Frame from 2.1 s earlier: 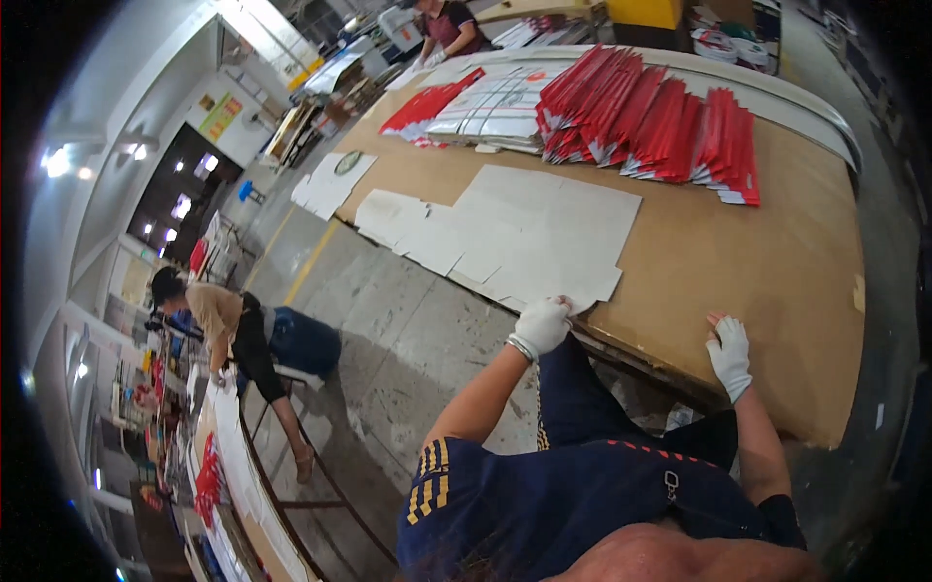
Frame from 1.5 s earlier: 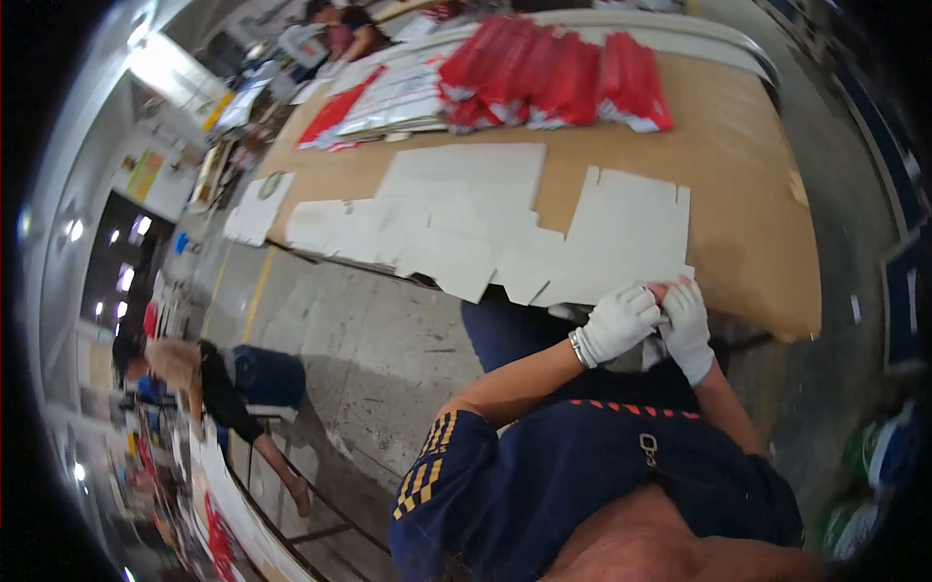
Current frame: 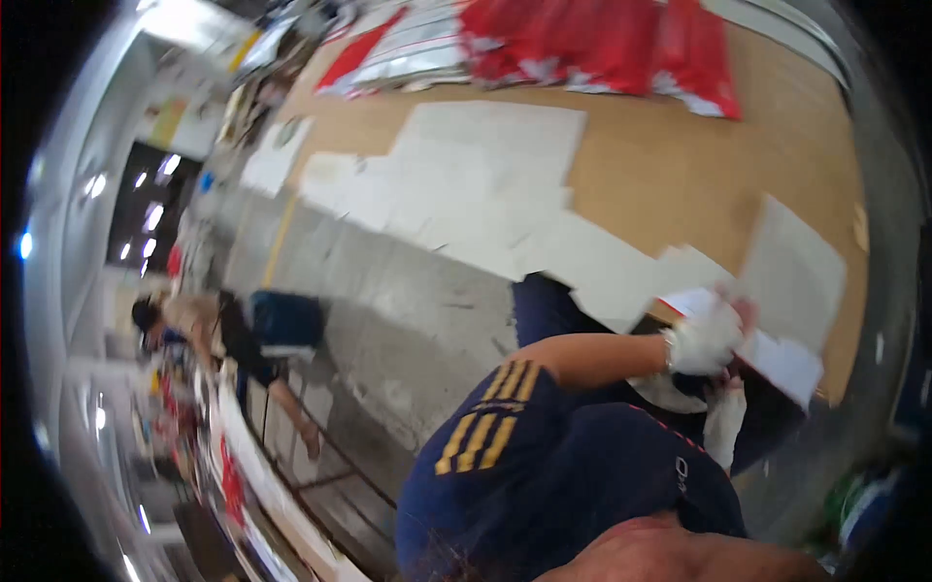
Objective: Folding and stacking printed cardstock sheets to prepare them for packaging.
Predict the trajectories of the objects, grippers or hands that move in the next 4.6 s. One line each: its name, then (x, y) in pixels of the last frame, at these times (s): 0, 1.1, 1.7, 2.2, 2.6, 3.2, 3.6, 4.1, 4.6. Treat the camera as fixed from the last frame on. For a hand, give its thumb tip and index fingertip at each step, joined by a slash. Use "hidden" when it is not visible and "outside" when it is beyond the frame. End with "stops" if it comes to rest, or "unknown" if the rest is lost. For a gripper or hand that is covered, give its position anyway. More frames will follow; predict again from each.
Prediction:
red and white printed carton sheet: (743, 298) (752, 273) (741, 266) (754, 274) (763, 278) (764, 267) (765, 266) (803, 240) (768, 116)
left hand: (714, 357)/(719, 334) (650, 289)/(651, 280) (589, 291)/(614, 257) (633, 246)/(617, 222) (668, 310)/(690, 265) (670, 311)/(685, 270) (695, 264)/(698, 218) (705, 171)/(706, 179) (677, 96)/(694, 103)
right hand: (740, 376)/(746, 363) (793, 334)/(806, 310) (714, 352)/(721, 311) (718, 347)/(723, 311) (729, 329)/(719, 299) (707, 353)/(707, 317) (709, 349)/(715, 323) (813, 358)/(815, 353) (796, 158)/(792, 147)

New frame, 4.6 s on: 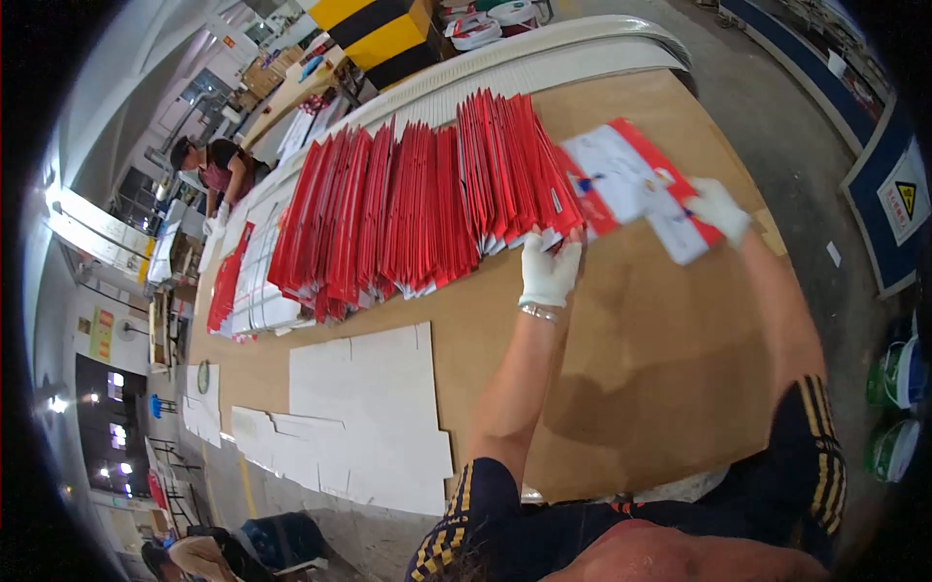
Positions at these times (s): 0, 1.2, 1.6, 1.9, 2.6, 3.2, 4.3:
red and white printed carton sheet: (629, 182) (578, 190) stops
red and white printed carton sheet: (361, 415) (503, 405) (571, 378) (633, 384) (642, 368) (749, 363) (674, 346)
left hand: (523, 228)/(544, 220) (540, 530)/(536, 518) (501, 485)/(493, 455) (540, 468)/(535, 458) (622, 436)/(612, 412) (679, 468)/(680, 425) (598, 448)/(582, 417)
right hand: (678, 206)/(669, 193) (562, 514)/(542, 501) (674, 449)/(664, 446) (740, 430)/(738, 418) (733, 407)/(757, 379) (742, 406)/(753, 386) (730, 414)/(725, 381)

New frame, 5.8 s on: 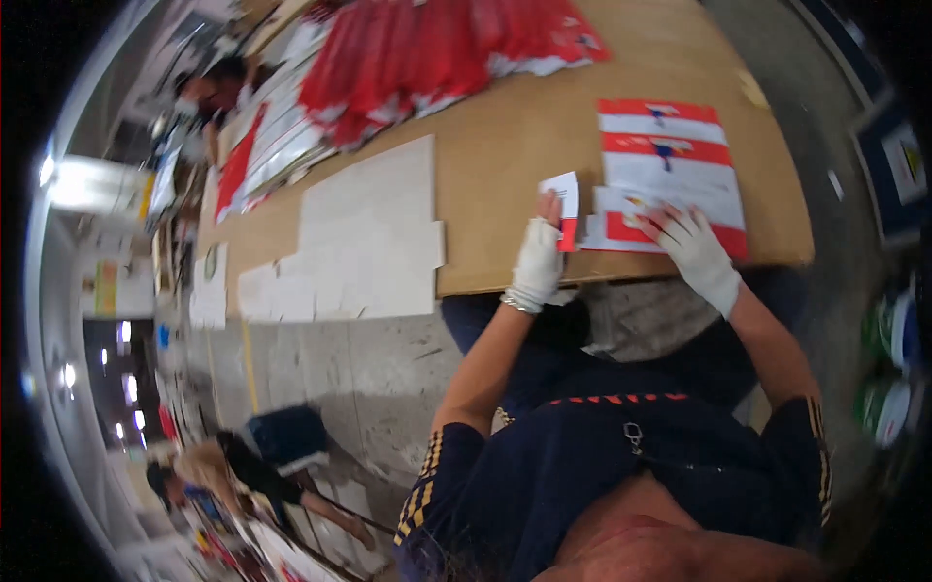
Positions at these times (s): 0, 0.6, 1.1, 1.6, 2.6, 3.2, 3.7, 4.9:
red and white printed carton sheet: (655, 186) (677, 186) (676, 187) (668, 184) (583, 34) (613, 34) stops
red and white printed carton sheet: (357, 244) (357, 244) (357, 244) (357, 244) (367, 234) (488, 239) (631, 236) (701, 228)
left hand: (562, 237)/(561, 198) (599, 254)/(605, 216) (603, 257)/(606, 218) (622, 200)/(602, 159) (441, 317)/(432, 285) (567, 315)/(559, 301) (581, 295)/(586, 264) (676, 299)/(684, 253)
right hand: (672, 249)/(648, 223) (664, 259)/(644, 236) (672, 278)/(649, 251) (675, 289)/(672, 268) (618, 51)/(616, 45) (582, 276)/(557, 266) (762, 267)/(755, 247) (699, 282)/(699, 267)

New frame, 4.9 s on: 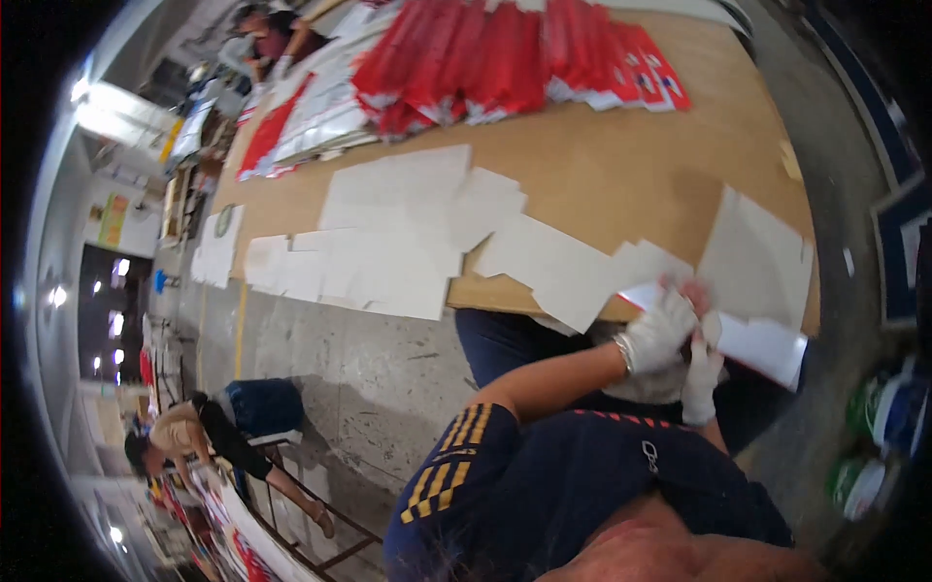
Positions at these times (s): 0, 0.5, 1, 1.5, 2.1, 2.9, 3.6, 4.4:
red and white printed carton sheet: (714, 284) (662, 243) (694, 235) (670, 248) (681, 240) (688, 237) (713, 231) (658, 66)
left hand: (676, 348)/(692, 304) (593, 350)/(612, 303) (576, 283)/(572, 269) (515, 312)/(501, 261) (576, 279)/(578, 241) (604, 300)/(610, 259) (650, 337)/(653, 290) (409, 324)/(403, 297)
right hand: (701, 334)/(703, 320) (725, 300)/(720, 270) (735, 309)/(733, 266) (660, 332)/(657, 292) (672, 312)/(654, 283) (658, 324)/(645, 296) (703, 351)/(705, 338) (673, 106)/(676, 89)

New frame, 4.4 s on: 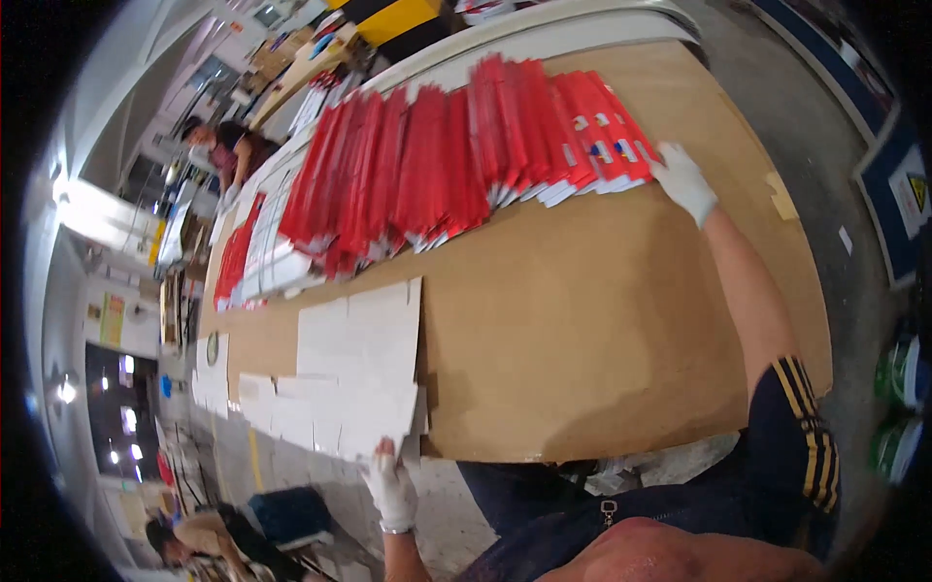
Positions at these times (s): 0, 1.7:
red and white printed carton sheet: (623, 134) (643, 152)
red and white printed carton sheet: (357, 371) (689, 376)
left hand: (404, 466)/(393, 441) (670, 438)/(688, 392)
right hand: (647, 168)/(648, 143) (685, 446)/(687, 429)

